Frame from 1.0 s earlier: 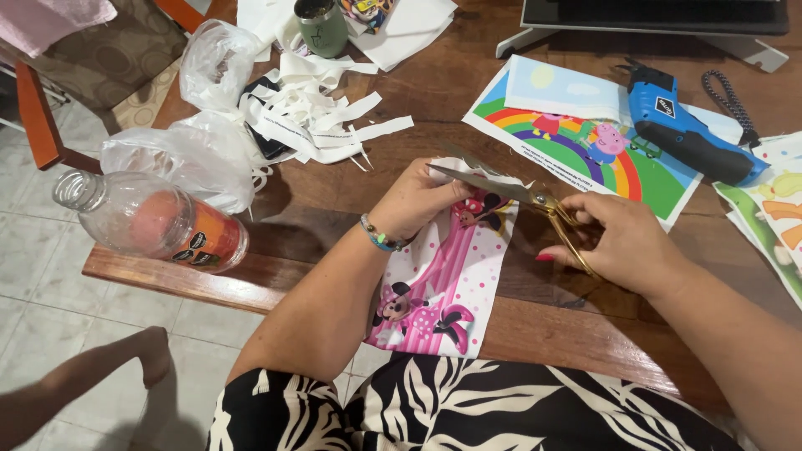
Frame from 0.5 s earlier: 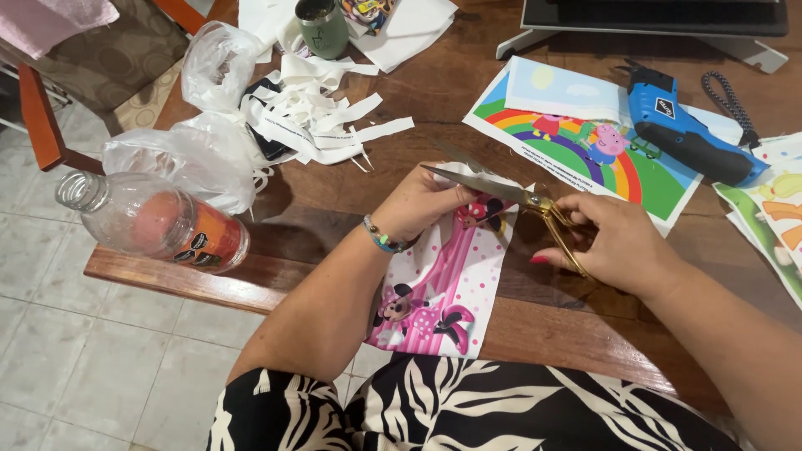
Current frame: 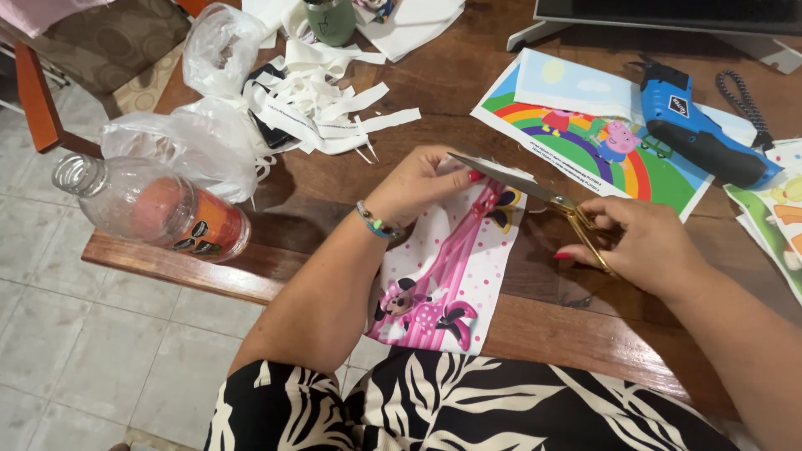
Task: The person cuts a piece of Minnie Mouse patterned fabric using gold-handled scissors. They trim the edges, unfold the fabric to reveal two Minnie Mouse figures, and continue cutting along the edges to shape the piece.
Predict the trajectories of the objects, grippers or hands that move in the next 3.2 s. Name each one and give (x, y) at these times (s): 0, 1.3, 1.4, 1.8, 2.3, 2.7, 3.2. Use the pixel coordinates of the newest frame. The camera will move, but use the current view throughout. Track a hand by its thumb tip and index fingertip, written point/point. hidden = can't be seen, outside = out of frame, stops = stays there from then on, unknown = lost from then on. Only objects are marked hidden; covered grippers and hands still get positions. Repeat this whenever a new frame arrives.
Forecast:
gold-handled scissors: (558, 203) (548, 203) (551, 203) (543, 202) (540, 203) (542, 206) (556, 198)
left hand: (479, 176)/(445, 181) (484, 183)/(499, 182) (480, 176)/(497, 182) (482, 181)/(497, 190) (475, 185)/(481, 203) (478, 185)/(491, 204) (489, 207)/(476, 231)
right hand: (567, 259)/(578, 214) (558, 263)/(571, 217) (559, 263)/(573, 219) (549, 262)/(564, 216) (545, 264)/(562, 214) (552, 264)/(566, 217) (564, 255)/(576, 220)

